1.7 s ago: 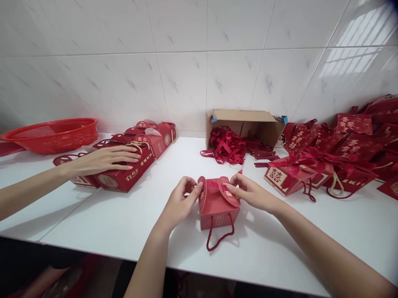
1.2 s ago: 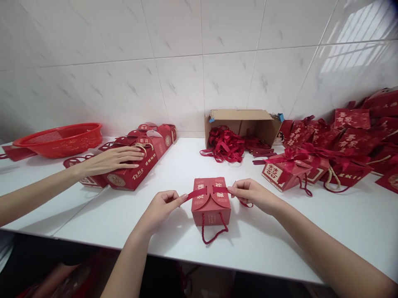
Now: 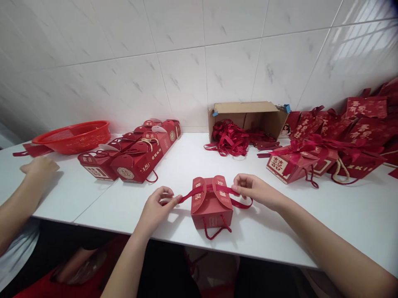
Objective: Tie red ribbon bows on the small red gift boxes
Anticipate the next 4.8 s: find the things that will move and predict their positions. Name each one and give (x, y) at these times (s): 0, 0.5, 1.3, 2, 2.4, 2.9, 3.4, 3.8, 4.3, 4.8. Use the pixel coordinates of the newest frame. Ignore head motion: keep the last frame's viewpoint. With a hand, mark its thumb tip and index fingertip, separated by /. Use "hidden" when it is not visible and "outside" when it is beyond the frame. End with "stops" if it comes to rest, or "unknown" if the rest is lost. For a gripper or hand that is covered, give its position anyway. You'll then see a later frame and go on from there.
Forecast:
small red gift box with cord handle: (211, 204) (212, 207) (211, 209) (210, 225) (210, 233) (208, 237) (209, 242) (211, 232) (210, 223) (212, 205)
red satin ribbon: (210, 188) (209, 187) (209, 187) (209, 192) (208, 195) (207, 197) (207, 126) (204, 161) (210, 157) (211, 189)
left hand: (180, 195)/(172, 198) (188, 210)/(187, 197) (149, 187)/(156, 194) (128, 147)/(127, 150) (154, 109)/(157, 116) (162, 103)/(162, 109) (218, 135)/(195, 132) (200, 144)/(194, 139) (167, 151)/(162, 147) (165, 197)/(165, 195)
right hand: (232, 186)/(237, 190) (238, 200)/(230, 207) (260, 181)/(261, 182) (276, 143)/(271, 142) (249, 109)/(242, 115) (243, 107)/(236, 109) (212, 134)/(203, 131) (222, 151)/(202, 157) (255, 145)/(244, 144) (268, 182)/(266, 172)

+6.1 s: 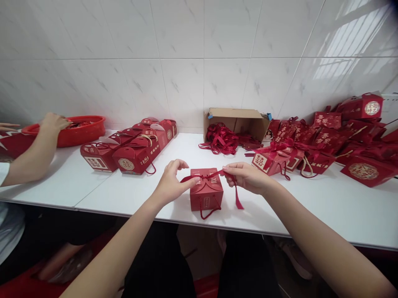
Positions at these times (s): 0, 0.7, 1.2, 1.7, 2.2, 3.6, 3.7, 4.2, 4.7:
left hand: (199, 178)/(190, 171) (208, 170)/(207, 163) (200, 166)/(194, 158) (196, 176)/(190, 188) (217, 142)/(220, 145) (198, 175)/(200, 174) (199, 175)/(199, 174) (201, 174)/(197, 172) (204, 177)/(200, 173)
right hand: (223, 170)/(227, 178) (211, 175)/(204, 170) (206, 173)/(203, 174) (208, 172)/(206, 174) (202, 172)/(203, 180) (206, 175)/(204, 175) stops

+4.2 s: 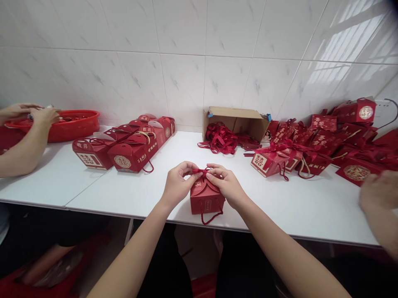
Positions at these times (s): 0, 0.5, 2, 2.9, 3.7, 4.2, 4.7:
small red gift box with cord handle: (206, 195) (207, 196) (207, 205) (206, 202) (206, 202) (206, 204) (206, 206)
red satin ribbon: (203, 173) (203, 173) (210, 183) (205, 185) (205, 189) stops
left hand: (202, 173)/(198, 171) (206, 176)/(201, 171) (205, 180)/(206, 182) (196, 179)/(201, 181) (203, 181)/(198, 187) (199, 191)/(200, 193) (204, 180)/(200, 183)
right hand: (206, 175)/(205, 177) (207, 176)/(206, 177) (222, 184)/(216, 182) (217, 183)/(202, 183) (217, 185)/(202, 193) (216, 184)/(204, 195) (217, 186)/(204, 198)

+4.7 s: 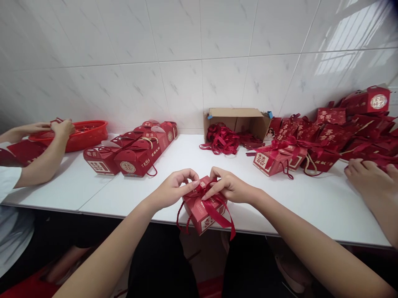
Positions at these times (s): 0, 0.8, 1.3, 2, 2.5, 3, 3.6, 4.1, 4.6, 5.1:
left hand: (201, 182)/(199, 185) (194, 188)/(198, 186) (186, 189)/(199, 187) (195, 188)/(199, 189) (205, 182)/(202, 185) (209, 186)/(205, 189) (208, 189)/(201, 191) (198, 180)/(197, 175) (200, 181)/(195, 176) (201, 183)/(203, 185)
right hand: (216, 187)/(203, 200) (212, 190)/(202, 200) (215, 188)/(202, 200) (218, 186)/(203, 199) (213, 185)/(207, 183) (212, 179)/(217, 172) (215, 177)/(224, 173) (209, 181)/(207, 177) (210, 189)/(200, 192) (209, 189)/(202, 190)

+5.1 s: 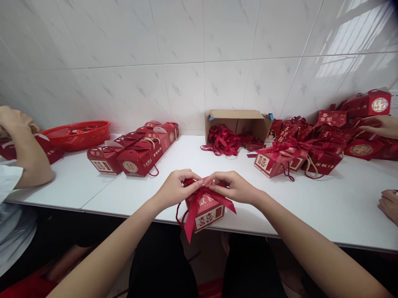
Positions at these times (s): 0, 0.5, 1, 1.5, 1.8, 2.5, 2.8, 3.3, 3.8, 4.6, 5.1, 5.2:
small red gift box with cord handle: (205, 207) (205, 206) (206, 205) (217, 180) (252, 162) (284, 159) (290, 155) (286, 154) (286, 154) hidden hidden hidden
red satin ribbon: (203, 189) (205, 190) (207, 189) (214, 169) (251, 150) (281, 149) (284, 145) (286, 143) (286, 143) hidden hidden hidden
red satin ribbon: hidden hidden hidden hidden hidden hidden hidden (234, 147) (203, 172) (198, 169) (188, 167) (190, 167)
left hand: (202, 183)/(204, 184) (208, 190)/(204, 193) (205, 192)/(202, 194) (206, 190)/(189, 168) (211, 201)/(210, 189) (212, 203)/(212, 193) (213, 203)/(212, 194) (214, 204)/(211, 193) (196, 165)/(198, 182) (179, 174)/(172, 184) (145, 175)/(140, 184) (143, 175)/(138, 185)
right hand: (210, 189)/(203, 189) (212, 182)/(219, 179) (222, 181)/(225, 180) (217, 193)/(217, 173) (246, 167)/(251, 154) (276, 163)/(285, 150) (271, 153)/(288, 141) (225, 152)/(224, 152) (199, 174)/(201, 174) (215, 162)/(227, 169) (234, 164)/(238, 161) (237, 162)/(245, 164)

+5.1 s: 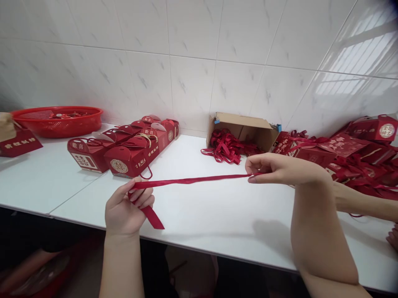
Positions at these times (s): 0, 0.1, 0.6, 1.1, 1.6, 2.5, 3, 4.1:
red satin ribbon: (193, 180) (195, 180) (208, 158) (220, 157) (240, 161) (270, 203) (243, 210) (238, 211)
small red gift box with round emblem: (126, 161) (126, 161) (126, 161) (126, 161) (126, 161) (178, 200) (196, 210) (194, 211)
left hand: (137, 183)/(129, 195) (135, 183)/(127, 195) (145, 181)/(137, 194) (169, 183)/(158, 196) (182, 192)/(172, 202) (170, 209)/(174, 177) (192, 205)/(195, 191) (195, 189)/(199, 197)
right hand: (251, 183)/(254, 179) (254, 181)/(263, 183) (271, 124)/(276, 135) (295, 116)/(296, 114) (315, 109)/(321, 108) (262, 136)/(265, 148) (211, 182)/(220, 190) (204, 190)/(213, 198)

